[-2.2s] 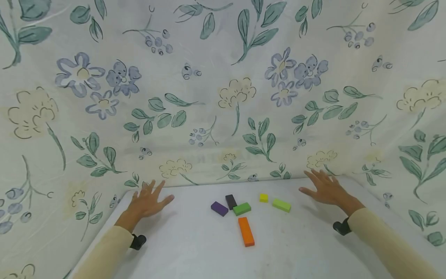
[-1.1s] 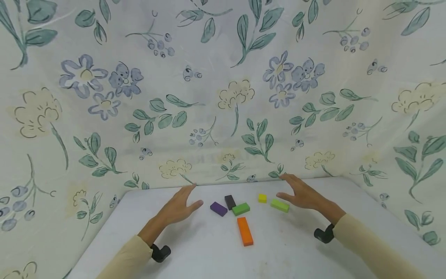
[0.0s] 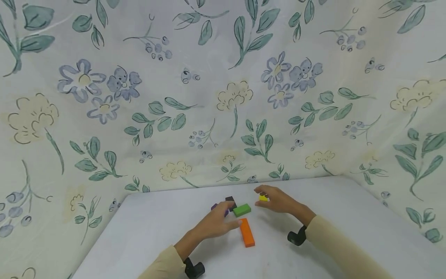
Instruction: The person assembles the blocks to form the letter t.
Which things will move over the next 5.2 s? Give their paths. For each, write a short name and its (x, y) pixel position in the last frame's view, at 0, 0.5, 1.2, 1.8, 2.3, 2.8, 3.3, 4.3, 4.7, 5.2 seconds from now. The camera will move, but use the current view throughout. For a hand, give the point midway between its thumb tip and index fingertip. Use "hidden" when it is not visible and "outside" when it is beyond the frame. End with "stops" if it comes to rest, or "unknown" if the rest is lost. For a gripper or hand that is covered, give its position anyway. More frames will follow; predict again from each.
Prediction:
green block: (242, 210) (242, 210) (242, 210) (253, 209) (248, 211) (246, 216) stops
left hand: (233, 213) (242, 227) (243, 229) (235, 236) (234, 236) (235, 234) (235, 234) (234, 231) (233, 231) (218, 210)
right hand: (250, 199) (245, 205) (239, 211) (252, 210) (246, 213) (245, 217) stops

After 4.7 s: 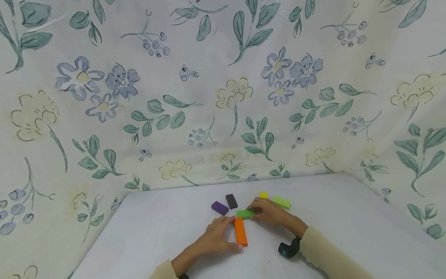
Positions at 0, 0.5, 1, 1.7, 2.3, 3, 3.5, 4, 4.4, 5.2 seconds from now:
purple block: (220, 208) (220, 208) (220, 208) (220, 207) (220, 207) (223, 210) (229, 214) stops
left hand: (235, 231) (218, 210) (210, 205) (212, 207) (211, 208) (215, 212) (220, 215) (221, 218) stops

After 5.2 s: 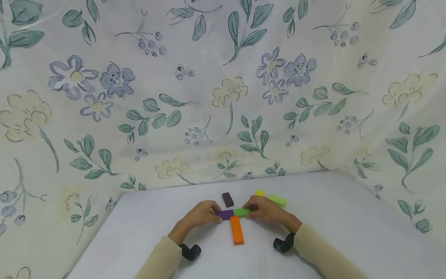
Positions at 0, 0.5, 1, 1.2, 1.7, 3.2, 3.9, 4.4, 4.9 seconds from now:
left hand: (217, 218) (216, 218) (217, 217) (217, 217) (218, 217) (215, 196) (220, 198) stops

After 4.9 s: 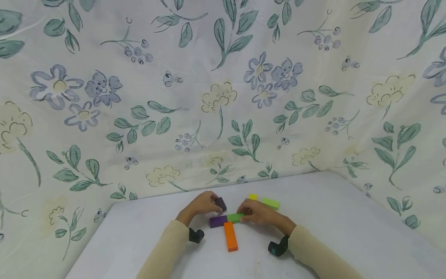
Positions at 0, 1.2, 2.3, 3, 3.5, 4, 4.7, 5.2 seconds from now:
left hand: (215, 205) (219, 208) (220, 209) (220, 209) (222, 212) (224, 220) stops
right hand: (234, 218) (234, 218) (234, 217) (234, 217) (234, 218) (235, 218) (235, 217) (248, 195)

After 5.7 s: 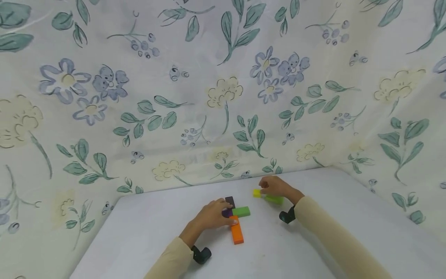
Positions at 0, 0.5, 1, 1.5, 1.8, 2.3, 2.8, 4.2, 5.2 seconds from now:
small yellow block: (257, 193) (257, 192) (258, 193) (257, 192) (259, 188) (256, 185) (254, 189) (252, 225) (249, 242)
right hand: (256, 190) (254, 194) (254, 195) (254, 195) (254, 191) (253, 187) (250, 192) (248, 227) (244, 244)

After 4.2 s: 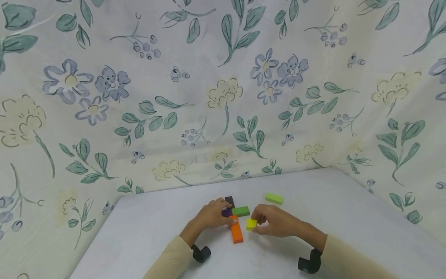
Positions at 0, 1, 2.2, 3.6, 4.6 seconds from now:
small yellow block: (252, 224) (248, 241) stops
right hand: (248, 226) (243, 243) (243, 247) (243, 248) (272, 189)

